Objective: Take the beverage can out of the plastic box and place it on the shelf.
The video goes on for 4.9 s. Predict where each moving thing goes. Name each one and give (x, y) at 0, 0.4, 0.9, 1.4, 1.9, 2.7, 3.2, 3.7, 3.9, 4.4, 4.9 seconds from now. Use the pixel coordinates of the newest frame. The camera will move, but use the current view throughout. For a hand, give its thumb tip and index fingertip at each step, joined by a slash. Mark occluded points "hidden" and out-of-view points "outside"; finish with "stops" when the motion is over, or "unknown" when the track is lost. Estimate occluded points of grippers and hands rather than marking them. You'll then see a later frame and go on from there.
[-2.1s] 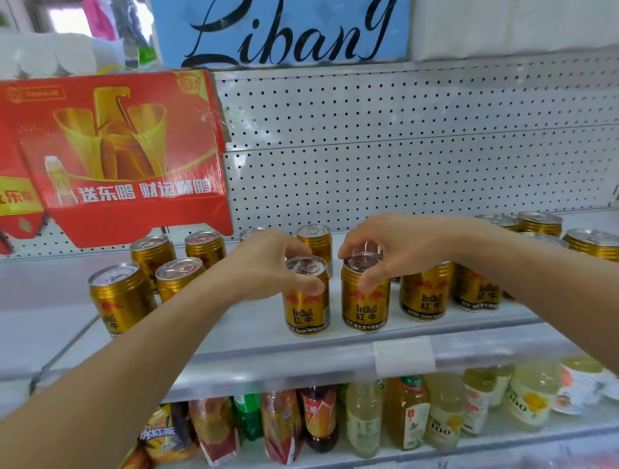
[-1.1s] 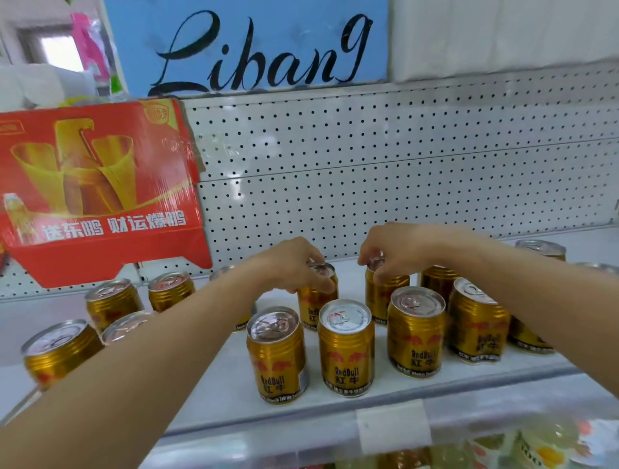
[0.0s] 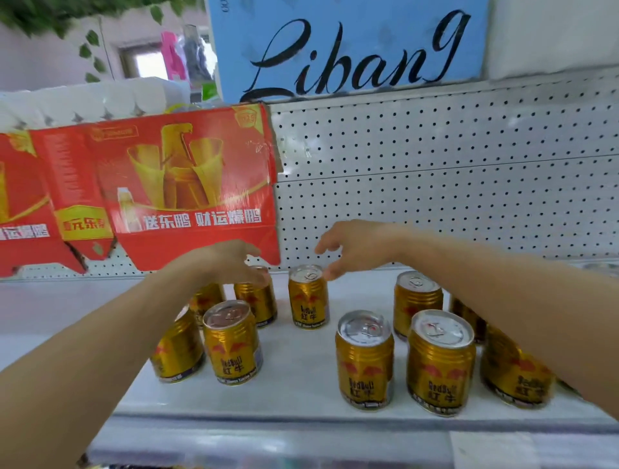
gold Red Bull can: (309, 296) (307, 298) (347, 299) (348, 303) stops
gold Red Bull can: (256, 298) (262, 297) (299, 302) (297, 307) (295, 301) stops
gold Red Bull can: (232, 341) (232, 341) (232, 341) (232, 341) (232, 341) (292, 366) (298, 368) (298, 362) stops
gold Red Bull can: (206, 302) (206, 302) (206, 302) (206, 302) (206, 302) (206, 302) (206, 302) (206, 302) (206, 302) (214, 310) (232, 312)
left hand: (269, 279)/(261, 251) (275, 287)/(271, 264) (312, 289)/(310, 265) (311, 293)/(308, 265) (308, 285)/(300, 254) (315, 353)/(306, 303) (324, 360)/(315, 308) (238, 278)/(239, 253) (221, 270)/(221, 247) (235, 292)/(235, 271) (256, 292)/(254, 279)
right hand: (321, 273)/(314, 248) (299, 295)/(294, 270) (339, 304)/(329, 276) (340, 308)/(329, 277) (332, 288)/(326, 257) (338, 365)/(333, 317) (334, 361)/(332, 313) (302, 287)/(295, 262) (280, 302)/(273, 272) stops

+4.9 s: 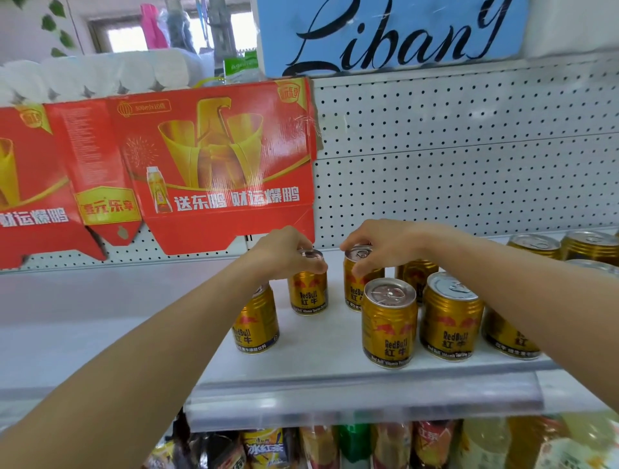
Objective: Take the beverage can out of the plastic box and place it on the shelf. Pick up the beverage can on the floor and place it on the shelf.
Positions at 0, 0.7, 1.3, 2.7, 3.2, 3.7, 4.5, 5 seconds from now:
gold Red Bull can: (308, 282) (307, 268) stops
gold Red Bull can: (254, 319) (261, 321) (315, 327) (296, 313) stops
left hand: (327, 263)/(315, 252) (283, 309)/(270, 271) (338, 319)/(325, 272) (404, 329)/(396, 266) (417, 338)/(392, 275) outside outside outside
right hand: (349, 271)/(338, 246) (368, 331)/(340, 281) (362, 322)/(344, 272) (456, 330)/(416, 266) (461, 328)/(434, 266) outside/(465, 462) outside outside

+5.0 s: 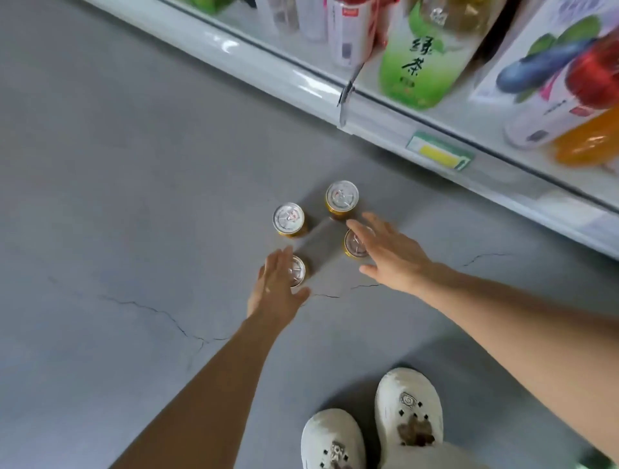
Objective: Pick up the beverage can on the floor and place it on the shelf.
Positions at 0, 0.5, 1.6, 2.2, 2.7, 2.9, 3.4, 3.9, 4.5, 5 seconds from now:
gold Red Bull can: (295, 271) (304, 289) hidden hidden hidden hidden hidden hidden hidden hidden
gold Red Bull can: (357, 243) (380, 261) hidden hidden hidden hidden hidden hidden hidden hidden
left hand: (307, 288)/(289, 246) (320, 300)/(300, 253) unknown
right hand: (360, 263)/(352, 217) (374, 275)/(383, 231) unknown

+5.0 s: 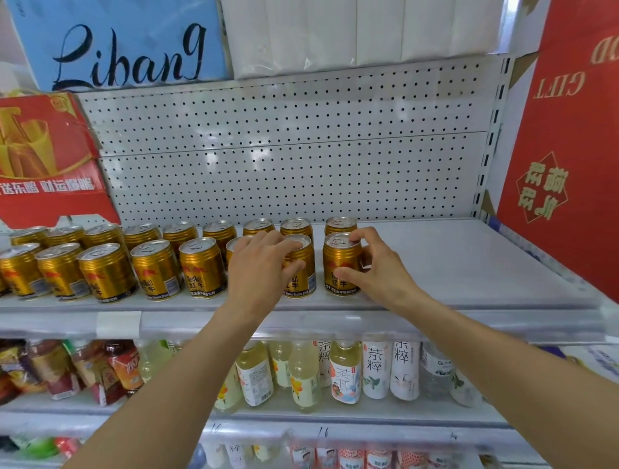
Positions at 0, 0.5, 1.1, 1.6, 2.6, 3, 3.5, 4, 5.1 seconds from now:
left hand: (302, 261)/(297, 243) (304, 261)/(298, 239) (287, 350)/(256, 288) outside outside outside outside outside outside
right hand: (335, 269)/(349, 239) (337, 271)/(348, 239) (317, 324)/(324, 270) outside outside outside outside outside outside

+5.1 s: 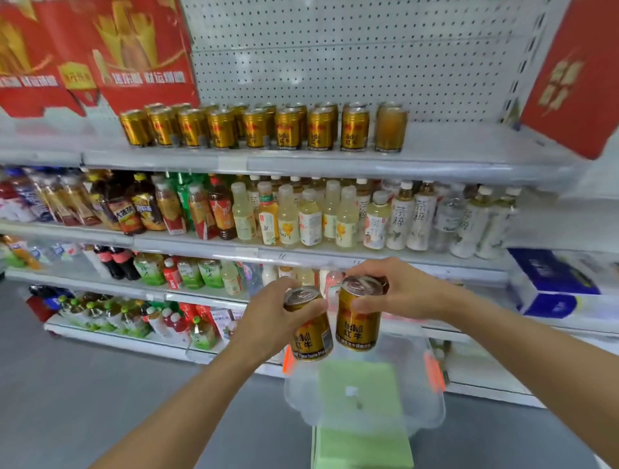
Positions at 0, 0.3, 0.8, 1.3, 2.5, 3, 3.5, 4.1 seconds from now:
gold Red Bull can: (308, 324) (348, 246) (391, 163) (401, 149) (436, 111) (443, 130) (433, 130) (432, 129)
gold Red Bull can: (359, 312) (410, 238) (453, 120) (431, 124) hidden (443, 90) stops
left hand: (326, 299)/(308, 288) (371, 220)/(348, 210) (412, 132)/(391, 132) (417, 121)/(395, 124) (425, 83)/(408, 94) (402, 114)/(402, 102) stops
right hand: (349, 305)/(341, 280) (402, 229)/(399, 198) (451, 109)/(455, 89) (425, 115)/(426, 101) (423, 112)/(434, 84) (435, 133)/(444, 106) (430, 123)/(433, 105) (429, 122)/(433, 105)

